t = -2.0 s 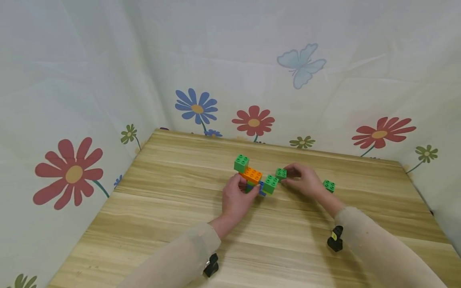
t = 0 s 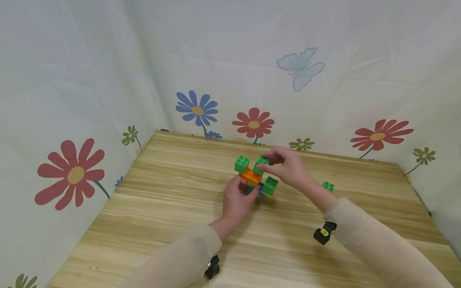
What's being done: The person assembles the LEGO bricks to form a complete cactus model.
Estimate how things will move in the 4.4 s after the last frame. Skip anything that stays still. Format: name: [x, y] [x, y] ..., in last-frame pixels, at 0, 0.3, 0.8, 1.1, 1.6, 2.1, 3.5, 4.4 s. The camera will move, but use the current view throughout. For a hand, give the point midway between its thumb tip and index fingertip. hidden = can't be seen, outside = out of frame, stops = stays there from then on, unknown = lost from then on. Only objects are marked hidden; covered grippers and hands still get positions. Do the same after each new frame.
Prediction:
right hand: [256, 163] [252, 166] [251, 170] [252, 172] [251, 173] [254, 171] [324, 176] [321, 183]

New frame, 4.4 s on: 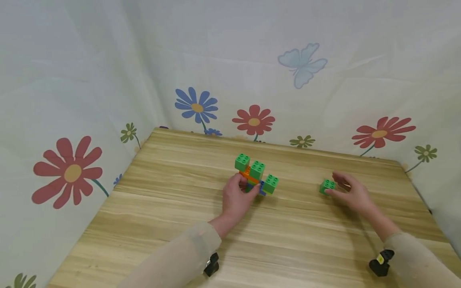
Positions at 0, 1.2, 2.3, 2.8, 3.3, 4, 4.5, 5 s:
green square LEGO brick: [327, 187] [318, 178] [286, 158] [275, 156] [267, 154] [259, 157] [260, 160] [259, 161]
right hand: [322, 181] [312, 176] [281, 158] [270, 155] [261, 154] [254, 158] [255, 161] [255, 163]

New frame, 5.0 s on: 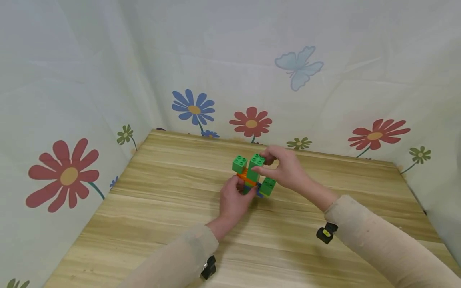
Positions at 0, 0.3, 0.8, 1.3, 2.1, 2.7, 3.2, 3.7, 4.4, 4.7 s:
green square LEGO brick: [256, 163] [256, 163] [256, 163] [256, 163] [256, 163] [256, 163] [256, 163] [256, 163] [257, 156] [257, 152]
left hand: [246, 186] [246, 186] [247, 185] [246, 186] [229, 178] [231, 167] [234, 167] [234, 166] [233, 164] [234, 161]
right hand: [252, 165] [251, 166] [251, 166] [252, 164] [266, 164] [273, 175] [272, 181] [267, 182] [268, 178] [269, 176]

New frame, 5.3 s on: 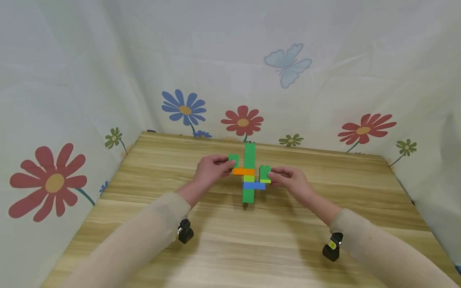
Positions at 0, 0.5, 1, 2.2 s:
green square LEGO brick: [250, 150] [254, 153] [254, 157] [254, 160]
left hand: [228, 160] [233, 163] [234, 166] [235, 170]

